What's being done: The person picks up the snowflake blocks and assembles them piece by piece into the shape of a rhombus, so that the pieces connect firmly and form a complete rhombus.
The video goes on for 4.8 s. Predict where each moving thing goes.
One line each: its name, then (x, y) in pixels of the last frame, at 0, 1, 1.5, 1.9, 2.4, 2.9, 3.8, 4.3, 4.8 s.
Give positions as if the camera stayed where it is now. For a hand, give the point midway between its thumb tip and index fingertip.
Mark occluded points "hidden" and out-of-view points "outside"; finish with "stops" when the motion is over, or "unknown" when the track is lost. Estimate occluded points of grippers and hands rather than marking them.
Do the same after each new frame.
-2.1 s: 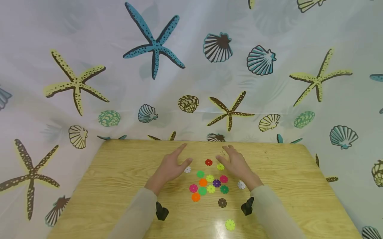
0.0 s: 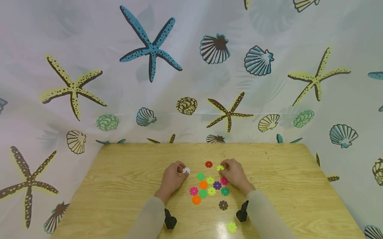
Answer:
white snowflake block: (186, 171) (192, 165) (194, 161) (198, 159) (199, 159) (198, 158) (195, 158) stops
yellow snowflake block: (220, 168) (213, 163) (208, 161) (205, 159) (205, 159) (204, 157) stops
left hand: (178, 165) (182, 159) (184, 155) stops
right hand: (207, 163) (202, 158) (197, 157) (195, 156) (194, 156) (192, 154) (197, 162) (198, 171) (197, 173)

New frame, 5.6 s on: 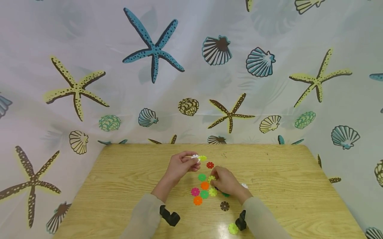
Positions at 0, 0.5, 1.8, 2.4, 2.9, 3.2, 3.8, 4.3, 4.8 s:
white snowflake block: (196, 158) (196, 158) (196, 159) (196, 159) (196, 159) (196, 159) (191, 161) (187, 159) (187, 159)
yellow snowflake block: (203, 158) (202, 158) (202, 159) (202, 159) (202, 158) (201, 159) (198, 160) (194, 158) (194, 158)
yellow snowflake block: (212, 179) (212, 171) (210, 159) (209, 159) (208, 159) (207, 159) (205, 160) (202, 158) (201, 158)
right hand: (200, 173) (201, 165) (198, 153) (198, 153) (197, 152) (197, 153) (196, 154) (203, 159) (210, 168)

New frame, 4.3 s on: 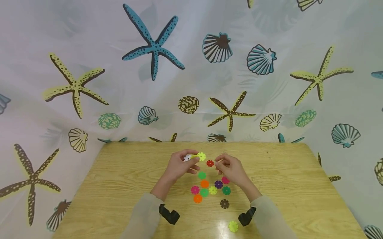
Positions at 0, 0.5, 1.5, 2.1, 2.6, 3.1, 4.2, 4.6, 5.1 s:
pink snowflake block: (226, 180) (226, 180) (225, 179) (224, 174) (219, 163) (214, 158) (212, 156) stops
right hand: (203, 158) (210, 166) (211, 173) (210, 166) (206, 158) (203, 153) (200, 152) (199, 152) (198, 154)

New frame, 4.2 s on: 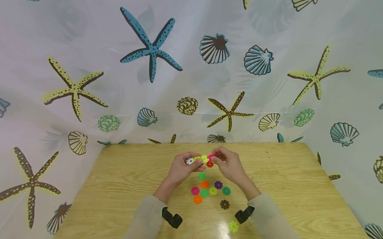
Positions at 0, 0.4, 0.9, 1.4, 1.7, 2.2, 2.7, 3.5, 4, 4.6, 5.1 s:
yellow snowflake block: (197, 159) (197, 158) (195, 160) (194, 161) (194, 164) (193, 168) (191, 168) (190, 169) hidden hidden hidden
yellow snowflake block: (204, 159) (204, 159) (202, 158) (200, 159) (197, 159) (193, 156) hidden hidden hidden hidden hidden
pink snowflake block: (211, 157) (210, 156) (209, 157) (207, 159) (204, 158) (201, 156) (199, 157) stops
dark green snowflake block: (226, 191) (226, 191) (226, 191) (226, 191) (226, 191) (226, 191) (226, 191) (225, 189) (225, 189) (226, 189) (220, 174)
right hand: (199, 152) (198, 153) (197, 155) (196, 155) (200, 156) (206, 167) (210, 174) (212, 182) (212, 183) (212, 183) (209, 167)

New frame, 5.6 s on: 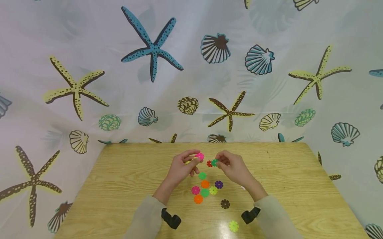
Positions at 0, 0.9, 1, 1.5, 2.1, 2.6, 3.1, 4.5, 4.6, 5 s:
dark green snowflake block: (214, 163) (210, 158) (209, 158) (208, 157) (207, 159) (204, 157) stops
purple snowflake block: (219, 185) (219, 185) (219, 185) (219, 185) (219, 185) (219, 185) (218, 184) (216, 162) (214, 160) (213, 157)
right hand: (203, 158) (200, 154) (199, 154) (197, 153) (197, 155) (204, 167) (206, 176) (204, 156) (203, 154) (202, 151)

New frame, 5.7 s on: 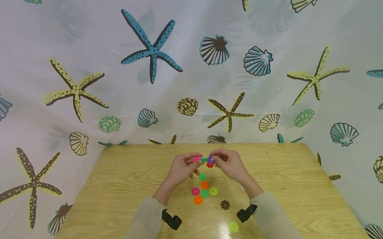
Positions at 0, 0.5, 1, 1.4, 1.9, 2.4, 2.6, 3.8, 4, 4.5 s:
pink snowflake block: (197, 159) (198, 159) (195, 164) (193, 164) (189, 162) (187, 161) stops
dark green snowflake block: (205, 160) (206, 159) (203, 163) (200, 163) (197, 160) (195, 159) stops
purple snowflake block: (211, 160) (212, 159) (209, 162) (207, 162) (203, 159) (202, 157) stops
right hand: (199, 153) (200, 151) (199, 153) (199, 154) (202, 169) (201, 181) (201, 183) stops

